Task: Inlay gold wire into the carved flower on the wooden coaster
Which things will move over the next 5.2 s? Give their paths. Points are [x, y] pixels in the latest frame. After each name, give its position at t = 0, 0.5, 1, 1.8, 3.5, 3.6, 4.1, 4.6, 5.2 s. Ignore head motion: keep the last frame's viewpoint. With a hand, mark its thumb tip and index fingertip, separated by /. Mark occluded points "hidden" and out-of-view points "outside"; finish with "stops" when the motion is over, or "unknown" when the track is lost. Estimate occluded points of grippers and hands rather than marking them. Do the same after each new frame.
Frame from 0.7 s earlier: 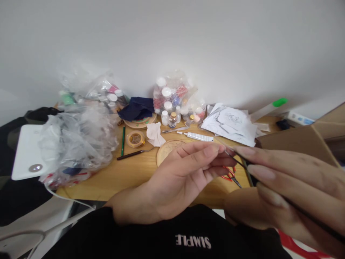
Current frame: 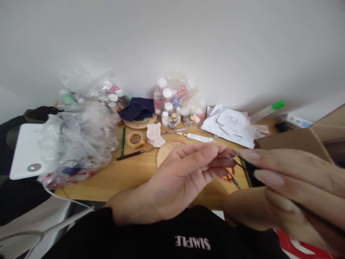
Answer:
right hand: [265, 207]/[263, 178] [271, 200]/[247, 169] [281, 206]/[252, 173] [272, 197]/[248, 173] unknown

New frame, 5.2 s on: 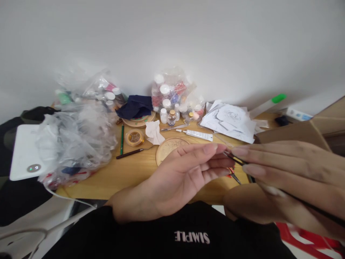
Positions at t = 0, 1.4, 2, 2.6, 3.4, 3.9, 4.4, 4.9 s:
black tweezers: [282, 190] [282, 190] [277, 192] [280, 193] [276, 189] [276, 188] [274, 187] [272, 183]
small piece of gold wire: [223, 151] [224, 149] [222, 146] [224, 144] [221, 143] stops
left hand: [219, 146]/[225, 149] [217, 146]/[226, 146] [215, 143]/[223, 143] [213, 140]/[221, 140] stops
right hand: [265, 191]/[246, 171] [260, 200]/[246, 170] [256, 181]/[242, 165] [265, 181]/[237, 163] [245, 179]/[233, 162] [248, 189]/[240, 160] [246, 184]/[237, 161] [252, 183]/[238, 161]

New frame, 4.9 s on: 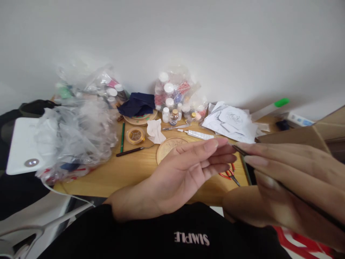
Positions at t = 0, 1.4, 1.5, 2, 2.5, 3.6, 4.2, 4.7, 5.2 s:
right hand: [264, 188]/[250, 165] [258, 176]/[249, 169] [249, 188]/[242, 175] [260, 175]/[246, 165] [279, 186]/[255, 161] [255, 188]/[252, 163] [262, 186]/[255, 162] [277, 196]/[258, 161] [264, 185]/[250, 164]

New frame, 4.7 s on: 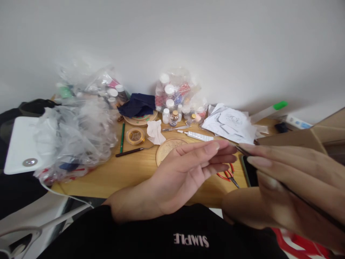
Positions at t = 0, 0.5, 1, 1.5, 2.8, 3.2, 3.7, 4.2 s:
black tweezers: [289, 190] [290, 192] [289, 194] [290, 193] [293, 195] [293, 195] [294, 195] [296, 190]
small piece of gold wire: [233, 144] [234, 146] [233, 148] [234, 148] [234, 152] [235, 152] [236, 152] [242, 154]
left hand: [221, 144]/[228, 144] [218, 142]/[227, 143] [223, 144]/[230, 145] [224, 146]/[231, 146] [232, 154]/[233, 152] [232, 152]/[235, 151] [232, 155]/[236, 152] [232, 159]/[236, 154]
right hand: [275, 197]/[258, 163] [263, 187]/[250, 165] [264, 185]/[251, 170] [265, 188]/[256, 167] [263, 205]/[261, 173] [271, 210]/[268, 177] [288, 210]/[270, 177] [304, 209]/[282, 174]

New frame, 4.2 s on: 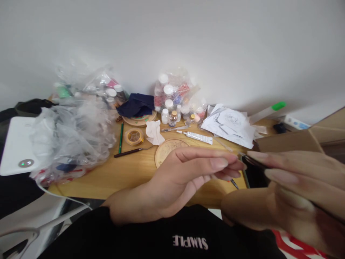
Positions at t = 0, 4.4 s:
black tweezers: [294, 193] [276, 183]
left hand: [230, 161]/[234, 156] [115, 214]/[113, 219]
right hand: [301, 211]/[279, 177] [278, 181]/[276, 167]

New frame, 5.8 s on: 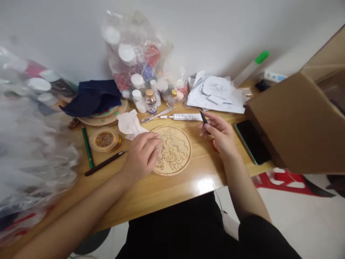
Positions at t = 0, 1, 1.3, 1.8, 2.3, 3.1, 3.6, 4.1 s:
black tweezers: [205, 121] [207, 130] [208, 131] [203, 134] [205, 131] [206, 133] [205, 134] [203, 136]
left hand: [157, 148]/[163, 141] [173, 177]/[179, 156] [172, 176]/[177, 155] [171, 171]/[174, 150] [164, 156]/[166, 142] [163, 153]/[165, 145] stops
right hand: [204, 125]/[202, 114] [197, 130]/[195, 131] [198, 130]/[194, 130] [195, 134]/[192, 134] [197, 131]/[194, 131] [195, 133]/[196, 128] [200, 134]/[197, 134] [197, 137]/[194, 135]

